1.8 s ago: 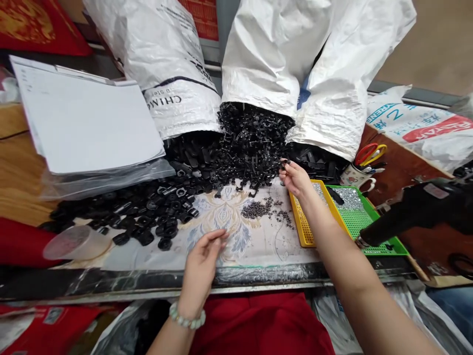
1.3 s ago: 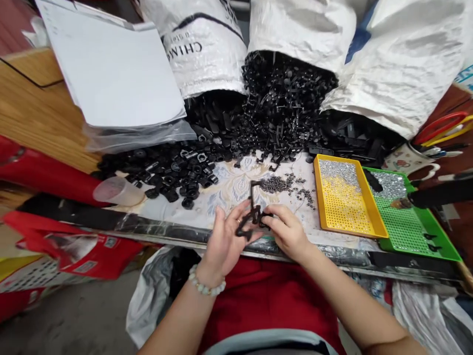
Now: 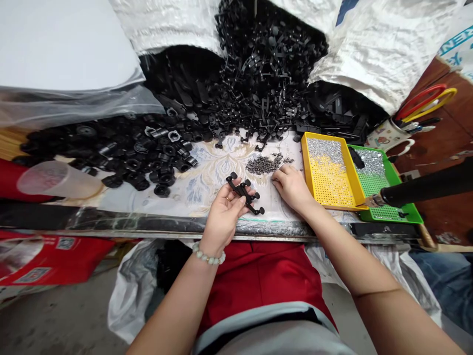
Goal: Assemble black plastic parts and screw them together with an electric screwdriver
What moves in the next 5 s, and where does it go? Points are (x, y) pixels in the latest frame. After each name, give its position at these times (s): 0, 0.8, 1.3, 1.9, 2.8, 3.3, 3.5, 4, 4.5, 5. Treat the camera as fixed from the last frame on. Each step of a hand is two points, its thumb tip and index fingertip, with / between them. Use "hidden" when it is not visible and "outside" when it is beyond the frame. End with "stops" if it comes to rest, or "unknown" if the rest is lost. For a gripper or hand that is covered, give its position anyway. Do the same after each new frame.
black plastic bracket with round knobs: (245, 194) (241, 196) (240, 190) (244, 193) (251, 199) (250, 207) (249, 207) (247, 197) stops
left hand: (249, 196)/(241, 182) (246, 195)/(240, 181) (240, 192)/(237, 187) (246, 196)/(245, 193) (253, 202)/(250, 189) (248, 207)/(249, 195) (248, 208)/(249, 196) (249, 199)/(247, 189) (248, 196)/(242, 186) (248, 197)/(243, 187)
right hand: (275, 180)/(273, 181) (265, 185)/(263, 187) (261, 195)/(256, 195) (254, 192)/(250, 193) (258, 190)/(259, 198) (254, 198)/(256, 201) (255, 199)/(257, 201) (283, 171)/(281, 170) (277, 176)/(269, 178) (287, 176)/(281, 178)

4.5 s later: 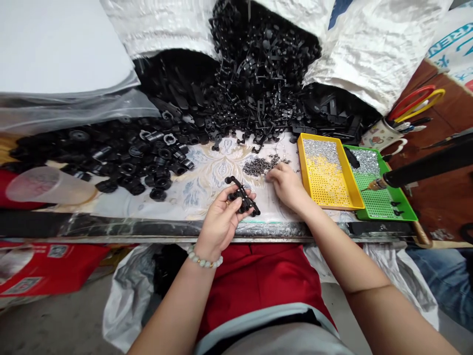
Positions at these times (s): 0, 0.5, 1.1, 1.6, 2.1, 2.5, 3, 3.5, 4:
black plastic bracket with round knobs: (243, 195) (244, 196) (242, 195) (243, 196) (239, 195) (243, 198) (240, 198) (261, 183) (269, 176)
left hand: (244, 198)/(238, 188) (244, 199)/(239, 189) (244, 198)/(238, 188) (245, 199)/(239, 189) (244, 199)/(236, 188) (241, 199)/(238, 188) (232, 195)/(225, 179) (218, 177)/(216, 165) (210, 181)/(209, 181)
right hand: (274, 176)/(265, 179) (283, 177)/(278, 179) (273, 191)/(268, 190) (255, 202)/(260, 195) (253, 206)/(254, 203) (251, 198)/(253, 201) (240, 203)/(243, 206) (256, 186)/(257, 185) (266, 181)/(265, 181)

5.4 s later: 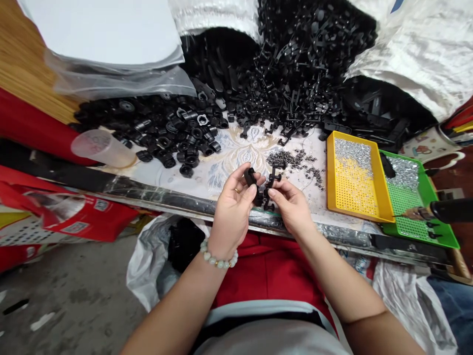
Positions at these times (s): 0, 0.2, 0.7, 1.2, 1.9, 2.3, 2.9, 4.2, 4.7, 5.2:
black plastic bracket with round knobs: (269, 189) (269, 189) (270, 188) (269, 189) (261, 188) (261, 188) (265, 184) (252, 184) (240, 172) (239, 173)
black plastic housing shell: (251, 179) (253, 180) (258, 186) (261, 188) (254, 192) (253, 188) (258, 183) (247, 182) (236, 180) (233, 181)
flat black plastic cover: hidden hidden hidden hidden hidden hidden hidden (316, 143) (256, 186) (242, 187)
left hand: (258, 187)/(249, 165) (261, 187)/(251, 166) (264, 192)/(258, 174) (267, 196)/(261, 178) (254, 189)/(256, 176) (261, 199)/(255, 174) (263, 198)/(255, 169) (257, 189)/(254, 178) (243, 183)/(244, 170) (245, 185)/(243, 174)
right hand: (268, 191)/(269, 188) (268, 190)/(269, 187) (268, 190)/(269, 189) (268, 191)/(269, 189) (257, 192)/(265, 193) (257, 192)/(264, 196) (259, 187)/(270, 191) (323, 130)/(320, 123) (262, 196)/(259, 180) (252, 203)/(257, 193)

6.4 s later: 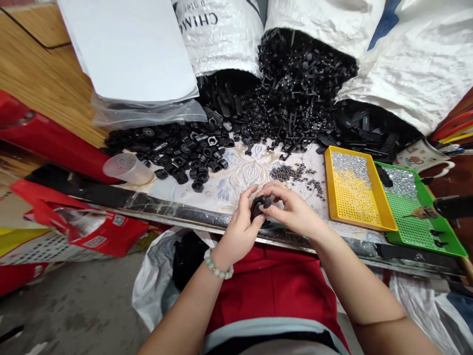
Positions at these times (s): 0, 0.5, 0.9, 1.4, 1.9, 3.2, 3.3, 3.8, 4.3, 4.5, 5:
black plastic bracket with round knobs: (265, 204) (255, 190) (250, 188) (254, 189) (263, 187) (311, 203) stops
black plastic housing shell: (258, 209) (250, 202) (250, 202) (253, 203) (261, 201) (306, 212) stops
flat black plastic cover: (259, 205) (250, 198) (250, 200) (254, 200) (262, 198) (307, 210) stops
black electric screwdriver: (452, 207) (452, 207) (452, 207) (452, 207) (452, 207) outside outside outside outside outside outside
left hand: (263, 214)/(258, 187) (247, 196)/(248, 187) (244, 196)/(243, 187) (248, 195)/(251, 194) (271, 204)/(267, 197) (319, 213)/(305, 206) (315, 214)/(299, 206) unknown
right hand: (262, 207)/(257, 201) (272, 214)/(263, 205) (263, 214)/(265, 209) (266, 216)/(268, 210) (282, 212)/(281, 208) outside outside outside outside outside outside

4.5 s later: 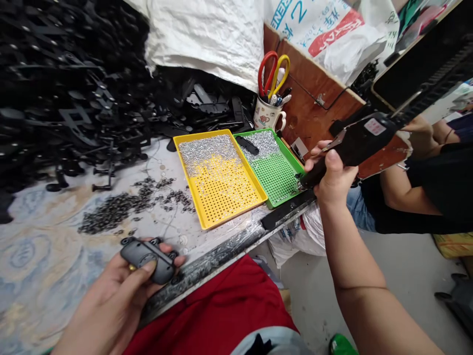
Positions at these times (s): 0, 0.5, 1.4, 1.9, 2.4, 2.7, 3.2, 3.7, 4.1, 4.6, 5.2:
black plastic bracket with round knobs: (155, 243) (143, 254) (154, 243) hidden hidden hidden hidden hidden hidden hidden hidden
black plastic housing shell: (149, 264) (137, 275) (146, 265) (138, 276) (137, 277) (132, 279) (132, 276) (135, 274) (136, 273) (136, 273) (134, 279)
flat black plastic cover: (149, 260) (137, 270) (146, 261) (138, 271) (137, 272) (132, 274) (133, 272) (136, 269) (137, 269) (137, 269) (134, 274)
black electric screwdriver: (353, 145) (335, 126) (324, 148) (184, 177) (86, 151) (184, 128) (319, 102) (294, 95) (253, 150) (252, 155) hidden
left hand: (164, 259)/(157, 251) (154, 265)/(149, 256) (162, 259)/(157, 251) (151, 263)/(146, 254) (149, 266)/(144, 256) (142, 270)/(138, 258) (145, 266)/(142, 255) (149, 264)/(146, 255) (151, 262)/(146, 254) (149, 263)/(145, 253) (145, 268)/(139, 256)
right hand: (329, 150)/(321, 145) (298, 137)/(288, 136) (297, 159)/(292, 150) unknown

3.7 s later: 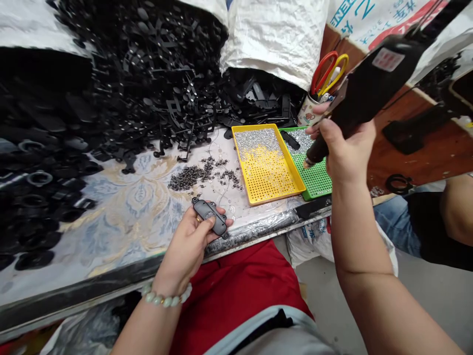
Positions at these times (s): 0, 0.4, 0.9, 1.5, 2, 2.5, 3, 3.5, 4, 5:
black electric screwdriver: (364, 94) (317, 138) (313, 143) (232, 129) (220, 135) (303, 113) (323, 142) (332, 142) (246, 149) (273, 160)
left hand: (219, 216)/(214, 210) (220, 215)/(214, 210) (219, 215)/(213, 209) (216, 217)/(211, 209) (217, 219)/(212, 209) (216, 217)/(212, 208) (216, 218)/(203, 195) (216, 218)/(205, 196) (214, 223)/(204, 198) (215, 220)/(207, 205)
right hand: (326, 124)/(335, 108) (282, 156)/(277, 157) (280, 160)/(279, 157) (171, 186)/(172, 170) (169, 182)/(178, 172) (251, 150)/(253, 126) (295, 155)/(295, 149) (302, 151)/(304, 142) (196, 195)/(199, 194) (228, 188)/(235, 147)

